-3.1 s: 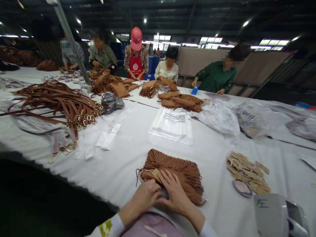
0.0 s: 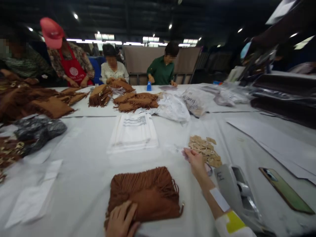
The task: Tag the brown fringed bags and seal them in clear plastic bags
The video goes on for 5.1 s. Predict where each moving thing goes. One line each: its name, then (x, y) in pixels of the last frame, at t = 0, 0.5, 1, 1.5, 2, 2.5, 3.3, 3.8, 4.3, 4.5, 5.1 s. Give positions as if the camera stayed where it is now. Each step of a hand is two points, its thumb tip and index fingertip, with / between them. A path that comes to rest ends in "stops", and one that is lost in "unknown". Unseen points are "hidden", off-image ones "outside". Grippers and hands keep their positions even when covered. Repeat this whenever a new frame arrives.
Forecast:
brown fringed bag: hidden (137, 202) (140, 202) (144, 198) (137, 199) (131, 204) (136, 195) (138, 191) stops
small clear plastic sleeve: (182, 151) (156, 185) (123, 208) (128, 203) (117, 205) (114, 221) (123, 195) stops
small round dish with pink pad: (207, 169) (207, 169) (207, 169) (203, 168) (130, 198) (91, 187) (85, 174) (82, 176) stops
right hand: (185, 148)/(184, 151) (157, 191)/(154, 185) (157, 203)/(153, 194) (196, 166)/(206, 161) (128, 208)/(127, 177) (101, 210)/(96, 178) unknown

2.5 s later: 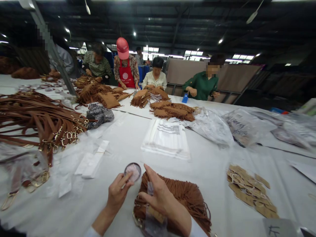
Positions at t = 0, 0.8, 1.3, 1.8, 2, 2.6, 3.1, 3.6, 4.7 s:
small clear plastic sleeve: (155, 211) (160, 193) stops
small round dish with pink pad: (132, 172) (124, 159) (121, 161) stops
large clear printed plastic bag: (166, 138) (166, 138) (172, 139) (172, 139) (171, 137) (172, 141) (172, 149) (172, 151) (170, 169)
left hand: (131, 182)/(132, 173) (133, 161)/(130, 163) (171, 141)/(168, 139) (169, 133)/(168, 135) (170, 131)/(168, 132) (154, 127)/(154, 126) (150, 139)/(150, 138) (151, 150)/(145, 152) (144, 180)/(142, 180)

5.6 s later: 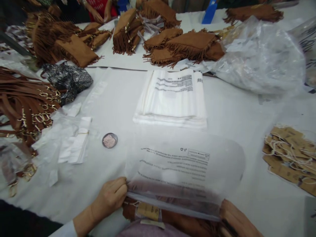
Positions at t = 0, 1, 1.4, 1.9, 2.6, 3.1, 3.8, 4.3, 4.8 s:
brown fringed bag: (170, 209) (170, 209) (170, 209) (170, 209) (169, 224) (167, 235) (165, 225) (164, 232) outside
small clear plastic sleeve: (148, 208) (148, 208) (148, 208) (148, 208) (148, 234) outside (140, 229) (136, 229) outside
large clear printed plastic bag: (178, 174) (172, 179) (171, 163) (167, 171) (163, 177) (166, 185) (166, 188) (166, 206) outside
right hand: (222, 219)/(214, 213) (225, 224)/(220, 226) (215, 194)/(214, 199) (217, 202)/(220, 212) outside outside/(218, 235) outside/(215, 236) outside outside

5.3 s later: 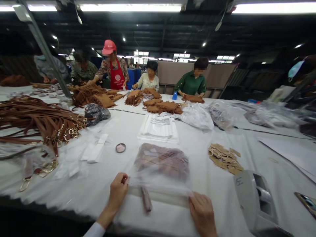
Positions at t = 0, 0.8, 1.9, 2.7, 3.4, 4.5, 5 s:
brown fringed bag: (162, 163) (160, 175) (159, 174) (163, 174) stops
small clear plastic sleeve: (150, 158) (145, 170) (146, 169) (151, 172) stops
large clear printed plastic bag: (161, 171) (156, 192) (158, 186) (158, 187) (161, 186) (159, 186) (161, 190)
left hand: (127, 179)/(128, 181) (120, 203)/(121, 193) (126, 208)/(132, 200) (125, 201)/(128, 202) (190, 191)/(193, 179) (120, 189)/(135, 187) (129, 195)/(139, 194)
right hand: (193, 198)/(188, 194) (191, 228)/(189, 219) (168, 187)/(163, 184) (190, 222)/(190, 220) (200, 211)/(198, 213) (201, 211)/(186, 201) (200, 219)/(188, 210)

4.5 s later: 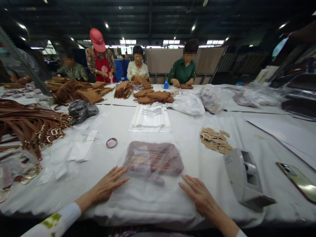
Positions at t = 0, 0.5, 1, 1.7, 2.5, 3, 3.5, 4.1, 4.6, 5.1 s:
large clear printed plastic bag: (153, 174) (155, 177) (154, 172) (153, 168) (154, 177) (153, 171) (153, 172) (150, 175) (151, 177) (147, 178)
left hand: (114, 183)/(128, 178) (123, 187)/(133, 185) (129, 182)/(132, 181) (119, 165)/(121, 171) (121, 196)/(126, 169) (124, 184)/(128, 181) (119, 172)/(118, 181) (117, 179)/(118, 180) unknown
right hand: (194, 191)/(179, 184) (193, 198)/(182, 192) (184, 182)/(180, 181) (187, 168)/(185, 171) (192, 192)/(186, 178) (185, 177)/(182, 178) (185, 175)/(190, 187) (184, 172)/(187, 182) (185, 176)/(189, 186) (186, 176)/(189, 187)

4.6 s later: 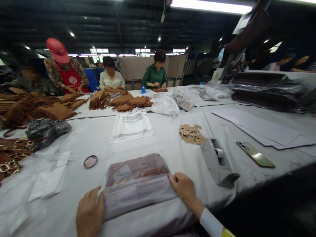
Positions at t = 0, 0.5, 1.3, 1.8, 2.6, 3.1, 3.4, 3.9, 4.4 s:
large clear printed plastic bag: (139, 186) (135, 188) (137, 178) (137, 182) (136, 188) (135, 185) (135, 184) stops
piece of clear tape: hidden hidden (232, 170) (243, 185) (189, 182) (159, 174) (152, 172) (152, 167) (149, 174)
right hand: (171, 173)/(175, 182) (171, 173)/(176, 183) (236, 169)/(232, 174) (246, 185)/(241, 188) (190, 180)/(189, 182) (167, 173)/(166, 180) (157, 170)/(159, 177) (156, 166)/(152, 159) (150, 175)/(152, 178)

